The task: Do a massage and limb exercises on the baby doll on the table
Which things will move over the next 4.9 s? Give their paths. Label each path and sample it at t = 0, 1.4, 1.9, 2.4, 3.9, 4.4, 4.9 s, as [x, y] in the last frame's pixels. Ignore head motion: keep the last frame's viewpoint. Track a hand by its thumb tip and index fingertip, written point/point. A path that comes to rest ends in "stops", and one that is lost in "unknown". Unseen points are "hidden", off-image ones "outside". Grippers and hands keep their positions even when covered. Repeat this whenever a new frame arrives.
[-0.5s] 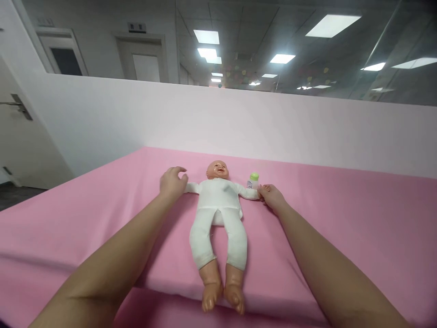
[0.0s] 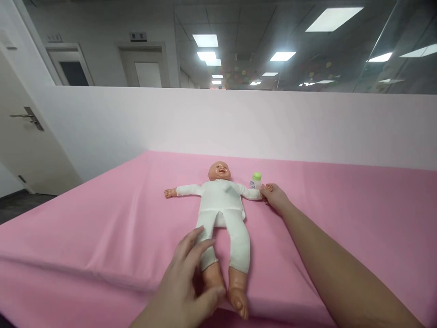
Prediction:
left hand: [213, 282]/[214, 235] [173, 237]/[166, 222] [210, 205]/[202, 191] unknown
right hand: [261, 189]/[265, 192] [255, 183]/[263, 176] [235, 197]/[229, 191] [237, 195]/[236, 192] [252, 185]/[255, 175] [236, 197]/[229, 198] [243, 189]/[245, 182]

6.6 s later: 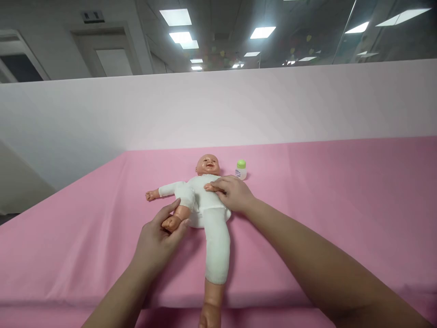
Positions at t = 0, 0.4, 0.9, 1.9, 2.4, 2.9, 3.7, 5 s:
left hand: [186, 220]/[177, 203] [188, 224]/[182, 203] [175, 258]/[169, 231] [173, 234]/[161, 213] [192, 215]/[184, 197] [187, 225]/[182, 203] unknown
right hand: [217, 190]/[209, 189] [218, 187]/[212, 185] [251, 171]/[260, 164] [239, 171]/[245, 157] [215, 191]/[207, 190] [224, 182]/[222, 169] [251, 180]/[257, 175] [216, 189]/[212, 189]

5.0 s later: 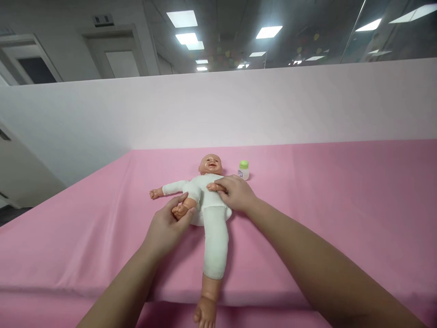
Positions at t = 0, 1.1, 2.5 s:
left hand: [193, 208]/[186, 195] [162, 269]/[156, 241] [189, 213]/[180, 199]
right hand: [218, 189]/[214, 189] [255, 181]/[262, 176] [224, 181]/[223, 176]

